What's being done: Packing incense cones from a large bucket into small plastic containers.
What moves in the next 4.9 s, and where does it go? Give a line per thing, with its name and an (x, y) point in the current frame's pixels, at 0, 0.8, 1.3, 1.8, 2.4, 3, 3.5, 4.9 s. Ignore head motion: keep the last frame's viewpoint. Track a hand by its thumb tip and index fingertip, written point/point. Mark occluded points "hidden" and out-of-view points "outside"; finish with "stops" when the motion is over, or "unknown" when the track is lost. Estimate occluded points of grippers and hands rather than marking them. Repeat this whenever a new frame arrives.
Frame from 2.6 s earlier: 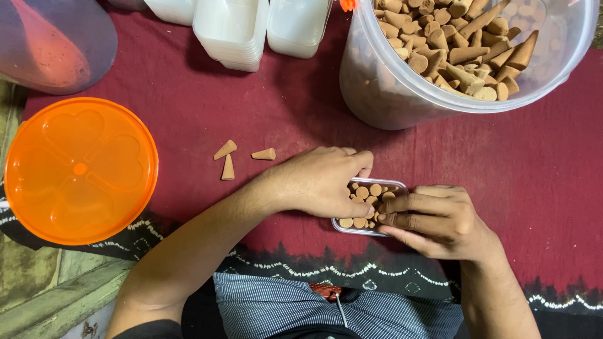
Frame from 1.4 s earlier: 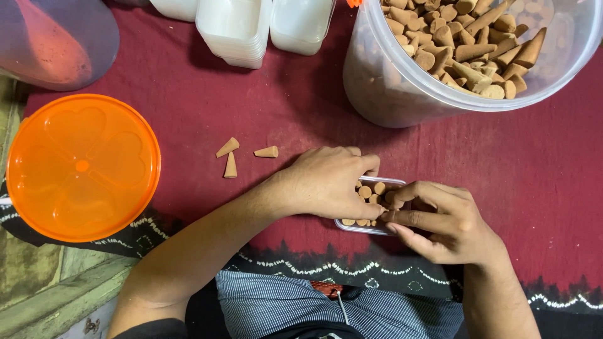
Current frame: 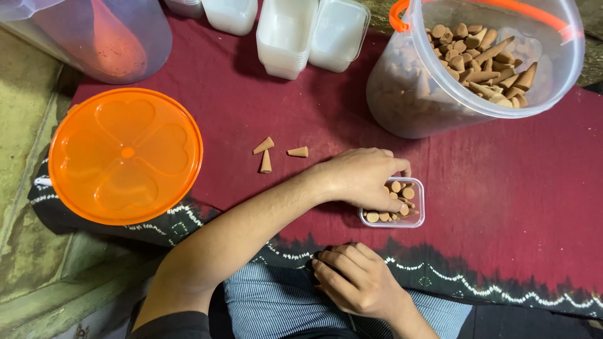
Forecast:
tan incense cone: (266, 163) (266, 163) (266, 163) (342, 191) (445, 228) (431, 205) (423, 205) (420, 207)
left hand: (405, 211)/(403, 184) (362, 71)/(345, 81) (365, 72)/(351, 83) (382, 88)/(370, 96) (424, 210)/(409, 178) (405, 198)/(412, 183) (409, 199)/(412, 183) (409, 153)/(405, 150)
right hand: (316, 276)/(315, 264) (296, 233)/(293, 210) (285, 186)/(273, 175) (287, 182)/(282, 161) (443, 234)/(457, 234) (431, 214)/(433, 209) (423, 214)/(423, 209) (384, 248)/(386, 237)

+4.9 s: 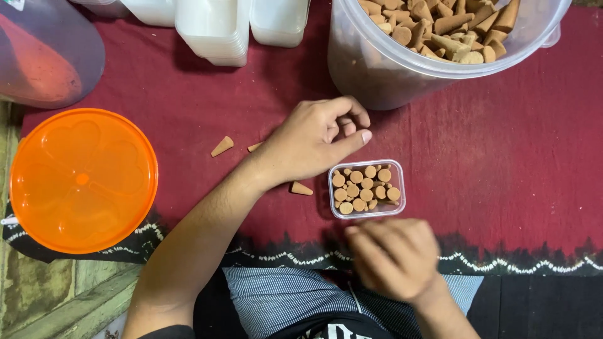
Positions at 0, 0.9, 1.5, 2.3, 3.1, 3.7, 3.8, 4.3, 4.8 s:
tan incense cone: (301, 188) (368, 232) (391, 194) (386, 189) hidden hidden hidden hidden hidden
left hand: (369, 136)/(365, 132) (382, 189)/(368, 165) (373, 187)/(371, 166) (372, 187)/(368, 169) (370, 187)/(368, 167) (375, 189)/(371, 167) (377, 189)/(371, 167) (313, 144)/(314, 127) (318, 163)/(319, 165)
right hand: (353, 245)/(354, 233) (368, 243)/(381, 246) (392, 197)/(395, 196) (384, 201)/(387, 213) (380, 209)/(382, 204) (382, 216)/(381, 207) (380, 213)/(382, 205) (398, 214)/(399, 199) (395, 206)/(399, 193)

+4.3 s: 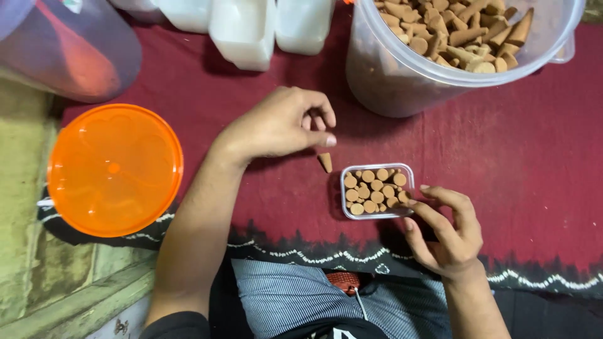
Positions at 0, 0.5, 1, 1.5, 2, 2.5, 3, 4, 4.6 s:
small clear plastic container of incense cones: (378, 191) (378, 191) (381, 189) (367, 160) (347, 160) (347, 162) stops
tan incense cone: (325, 162) hidden hidden hidden (371, 143) (389, 151) (386, 161) (390, 172) (383, 149)
left hand: (329, 144)/(331, 128) (332, 163)/(333, 166) (338, 142)/(343, 153) (340, 106)/(360, 112) (376, 131)/(371, 129) (386, 141)/(379, 141) (385, 131)/(372, 134) (368, 154)/(360, 136) (350, 141)/(356, 143)
right hand: (408, 216)/(409, 202) (405, 208)/(410, 195) (402, 212)/(412, 210) (390, 185)/(394, 181) (379, 175)/(407, 148) (394, 158)/(406, 152) (392, 168)/(403, 159) (397, 179)/(396, 172) (386, 156)/(388, 151)

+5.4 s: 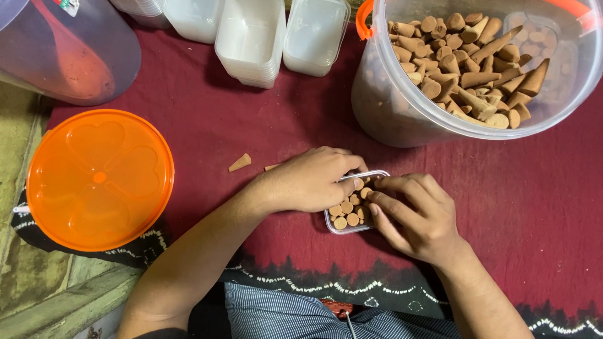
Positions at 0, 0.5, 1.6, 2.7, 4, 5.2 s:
tan incense cone: (271, 167) (271, 167) (271, 167) (378, 191) (370, 202) (363, 200)
left hand: (360, 182)/(355, 182) (356, 179)/(357, 180) (286, 149)/(291, 139) (377, 203)/(377, 185) (359, 193)/(372, 162) (347, 191)/(350, 175)
right hand: (374, 205)/(373, 200) (376, 195)/(381, 197) (381, 180)/(379, 161) (378, 200)/(378, 189) (370, 207)/(373, 208) (369, 209)/(361, 205)

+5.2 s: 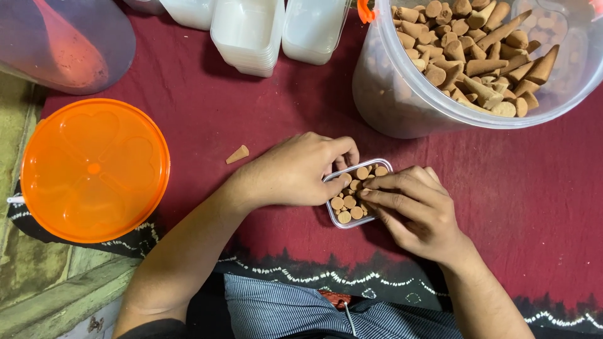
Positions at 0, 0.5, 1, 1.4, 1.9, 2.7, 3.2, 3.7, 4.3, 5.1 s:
tan incense cone: (363, 191) (365, 194) (356, 192) (347, 188) (346, 189) (344, 189) (346, 189) hidden hidden hidden
left hand: (347, 182)/(350, 166) (344, 178)/(346, 175) (353, 176)/(347, 179) (349, 172)/(345, 177) (335, 179)/(348, 165) (337, 176)/(347, 163) (340, 181)/(348, 165) (346, 191)/(344, 175) (349, 192)/(344, 176) (249, 164)/(246, 120)
right hand: (369, 200)/(361, 197) (366, 200)/(364, 199) (359, 195)/(358, 193) (353, 197)/(352, 193) (354, 198)/(353, 193) (354, 203)/(354, 195) (356, 209)/(347, 191) (419, 171)/(424, 148) (369, 197)/(377, 157) (399, 165)/(382, 153)

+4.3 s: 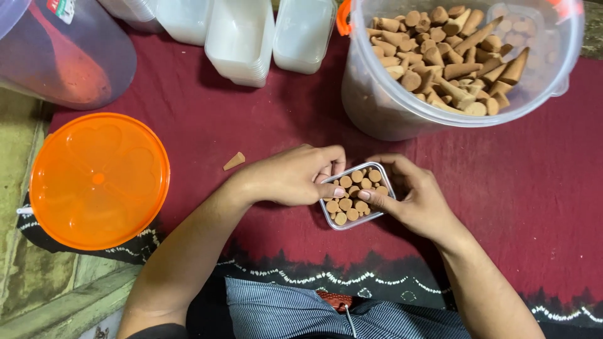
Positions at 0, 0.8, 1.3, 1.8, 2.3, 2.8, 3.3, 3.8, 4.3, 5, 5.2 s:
tan incense cone: (235, 161) (231, 166) (340, 200) (328, 198) (367, 199) (375, 175) (378, 175) (374, 183) (372, 186) (374, 191) (382, 188)
left hand: (340, 192)/(335, 178) (244, 169)/(241, 127) (345, 187)/(352, 178) (327, 161)/(328, 156) (335, 186)/(342, 183) (342, 203)/(346, 186) (335, 204)/(347, 185) (343, 198)/(344, 191) (344, 190)/(337, 187) (338, 188)/(336, 186) (329, 184)/(342, 186)
right hand: (360, 197)/(367, 158) (387, 165)/(371, 155) (393, 166)/(380, 156) (341, 231)/(338, 216) (375, 207)/(380, 198) (382, 177)/(391, 166) (385, 177)/(393, 165) (383, 186)/(385, 176) (380, 191)/(382, 180) (382, 195)/(390, 185) (391, 192)/(400, 182)

